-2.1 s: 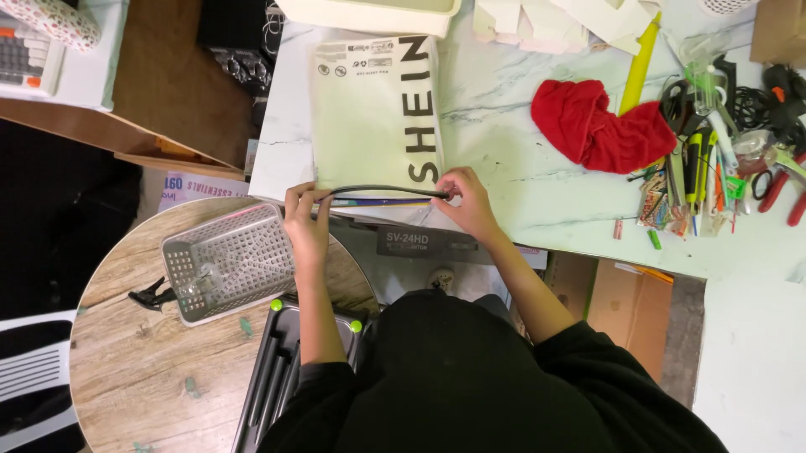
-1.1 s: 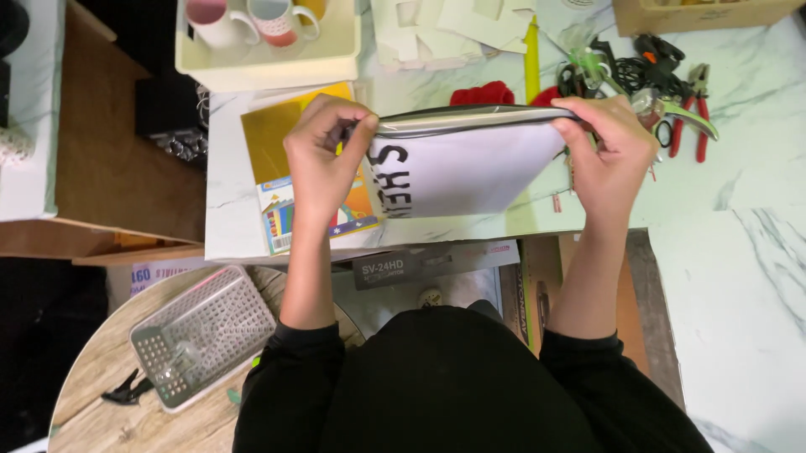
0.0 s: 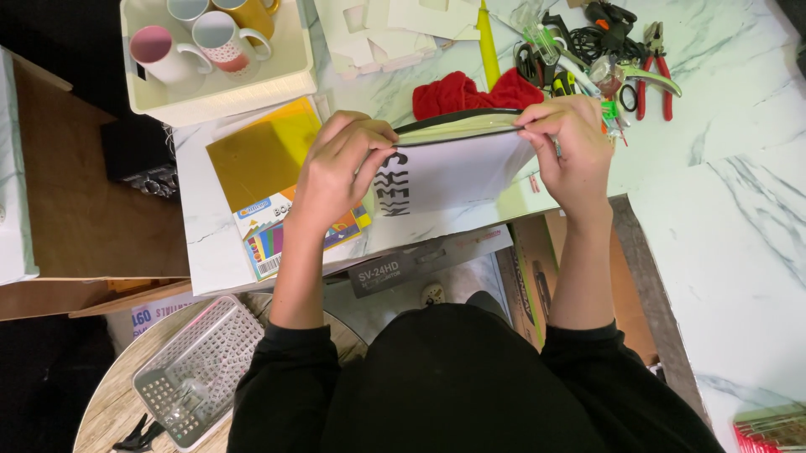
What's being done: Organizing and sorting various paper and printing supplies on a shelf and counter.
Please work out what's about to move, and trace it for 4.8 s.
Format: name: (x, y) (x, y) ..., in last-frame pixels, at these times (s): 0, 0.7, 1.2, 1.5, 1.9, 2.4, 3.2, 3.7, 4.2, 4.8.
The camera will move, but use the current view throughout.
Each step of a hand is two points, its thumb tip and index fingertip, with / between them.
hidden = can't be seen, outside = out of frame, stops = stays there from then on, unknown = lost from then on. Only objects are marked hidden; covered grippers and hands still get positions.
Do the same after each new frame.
white SHEIN zip bag: (456, 164) (450, 172) (444, 179) (445, 175) (448, 177) (448, 178) (445, 191) (524, 166) (692, 285) outside
left hand: (392, 151)/(381, 148) (424, 155)/(415, 144) (419, 153)/(415, 143) (428, 157)/(421, 139) (442, 160)/(426, 146) (433, 160)/(438, 137) (438, 169)/(438, 151) (443, 129)/(401, 81) (558, 197)/(559, 213) outside
right hand: (520, 126)/(535, 132) (472, 148)/(490, 140) (470, 144)/(480, 137) (461, 154)/(472, 136) (461, 157)/(477, 139) (471, 151)/(476, 131) (452, 174)/(462, 149) (642, 165)/(639, 160) outside outside

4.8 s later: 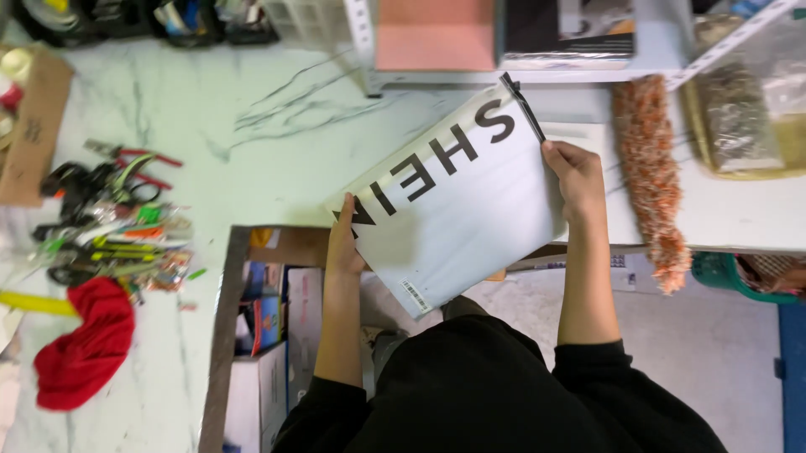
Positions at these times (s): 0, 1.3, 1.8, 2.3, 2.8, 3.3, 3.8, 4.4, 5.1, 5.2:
white SHEIN zip bag: (453, 201) (513, 115) (538, 88) (535, 41) (543, 35) (551, 20) (548, 20) stops
left hand: (347, 198)/(364, 192) (483, 142)/(486, 140) (506, 129)/(510, 123) (499, 86)/(499, 76) (505, 95)/(498, 79) (511, 64)/(499, 51) (506, 48)/(494, 47) (481, 58)/(482, 64) (375, 162)/(380, 157) (337, 187)/(342, 181)
right hand: (546, 144)/(540, 144) (607, 130)/(613, 119) (632, 121)/(621, 110) (628, 84)/(624, 77) (630, 93)/(623, 93) (630, 60)/(635, 66) (627, 48)/(635, 53) (629, 72)/(616, 70) (411, 145)/(402, 140) (363, 176)/(353, 171)

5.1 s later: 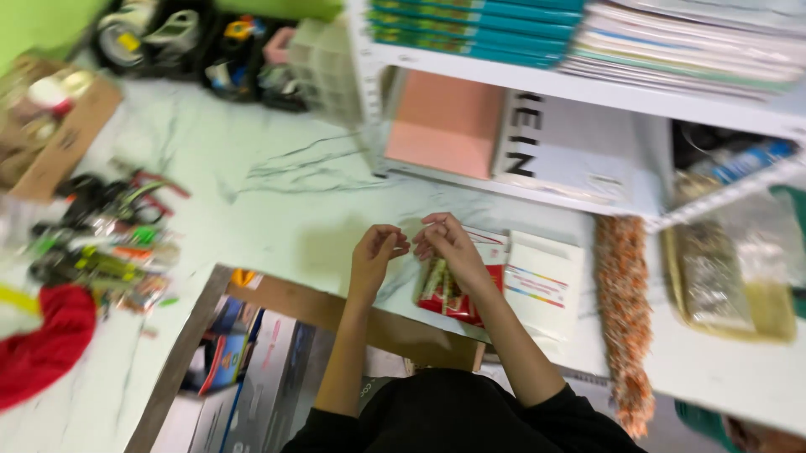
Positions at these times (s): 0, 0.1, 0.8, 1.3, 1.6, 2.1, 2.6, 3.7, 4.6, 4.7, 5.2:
left hand: (392, 235)/(398, 231) (351, 249)/(356, 244) outside outside outside outside outside outside outside outside outside
right hand: (430, 230)/(423, 223) (378, 246)/(369, 239) (65, 451)/outside outside outside outside outside outside outside (6, 451)/outside (17, 389)/outside

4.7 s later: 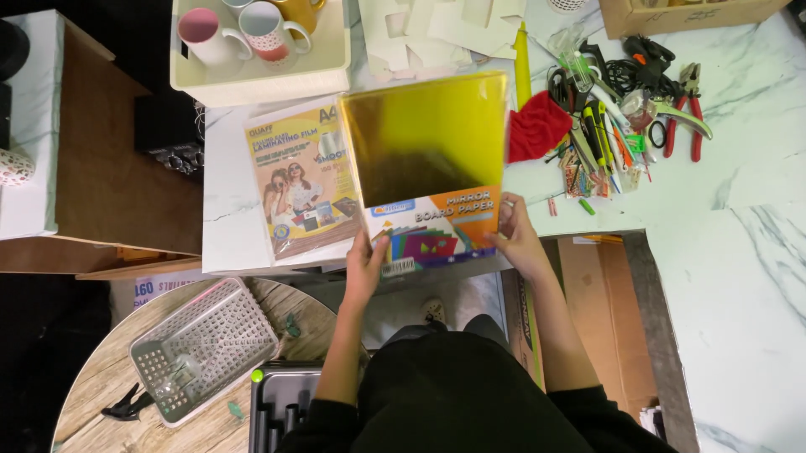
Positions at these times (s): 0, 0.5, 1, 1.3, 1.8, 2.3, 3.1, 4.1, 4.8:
gold mirror board paper packs: (428, 179) (482, 175) (479, 171) (484, 165) (653, 279) outside outside outside outside
left hand: (386, 237)/(382, 227) (423, 196)/(414, 184) (423, 196)/(417, 186) (426, 207)/(419, 200) (542, 291)/(540, 280) (685, 428)/(690, 416) outside outside outside
right hand: (483, 236)/(496, 196) (512, 194)/(533, 168) (508, 200)/(516, 191) (516, 225)/(526, 221) (631, 371)/(648, 362) outside outside outside outside

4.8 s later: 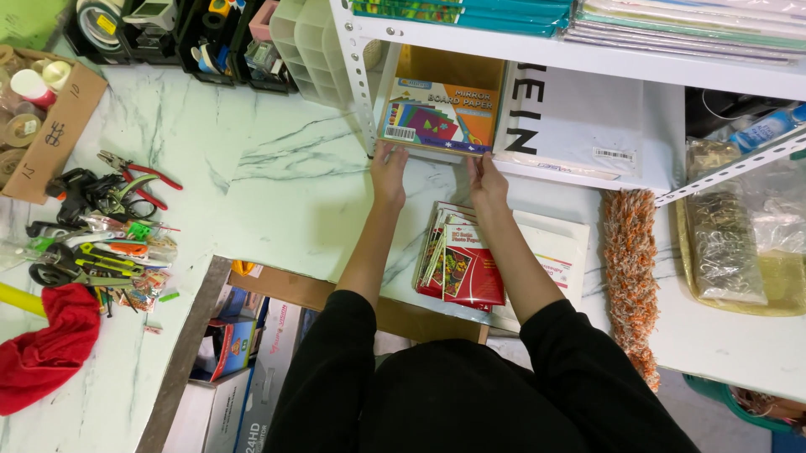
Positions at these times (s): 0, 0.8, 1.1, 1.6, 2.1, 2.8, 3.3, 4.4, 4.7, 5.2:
gold mirror board paper packs: (446, 92) (445, 94) (447, 92) (446, 122) stops
left hand: (400, 149)/(386, 134) (408, 146)/(401, 133) (411, 150)/(400, 137) (377, 206)/(382, 189) (208, 347)/(212, 328) outside outside outside outside outside
right hand: (488, 153)/(485, 153) (488, 152)/(483, 152) (489, 151)/(484, 152) (419, 199)/(419, 197) (263, 299)/(261, 295) outside outside outside outside (73, 443)/(34, 433)

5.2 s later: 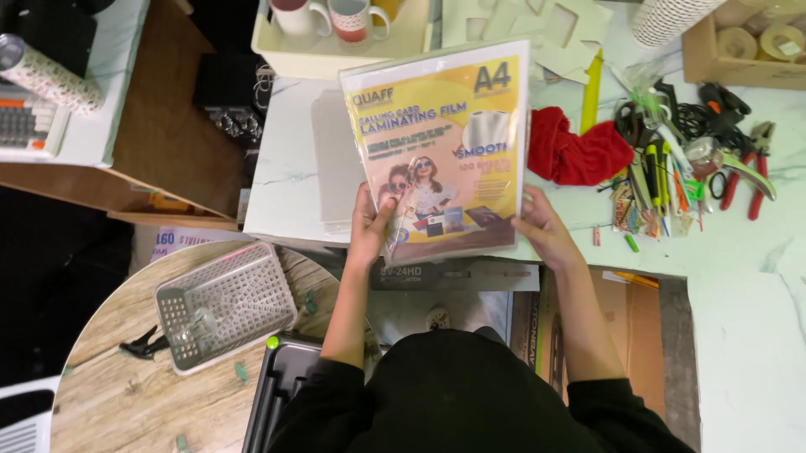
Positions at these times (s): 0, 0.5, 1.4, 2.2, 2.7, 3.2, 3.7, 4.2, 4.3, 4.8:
A4 laminating film pack: (441, 154) (492, 174) (509, 168) (503, 183) (544, 198) (673, 356) outside outside outside outside
left hand: (392, 198)/(388, 181) (424, 164)/(430, 149) (432, 122)/(448, 126) (443, 142)/(423, 146) (489, 120)/(494, 117) (641, 286)/(650, 268) outside outside outside outside
right hand: (513, 222)/(513, 186) (550, 184)/(550, 165) (627, 144)/(621, 141) (584, 176)/(591, 165) (594, 255)/(593, 235) (706, 440)/(706, 415) outside outside outside outside

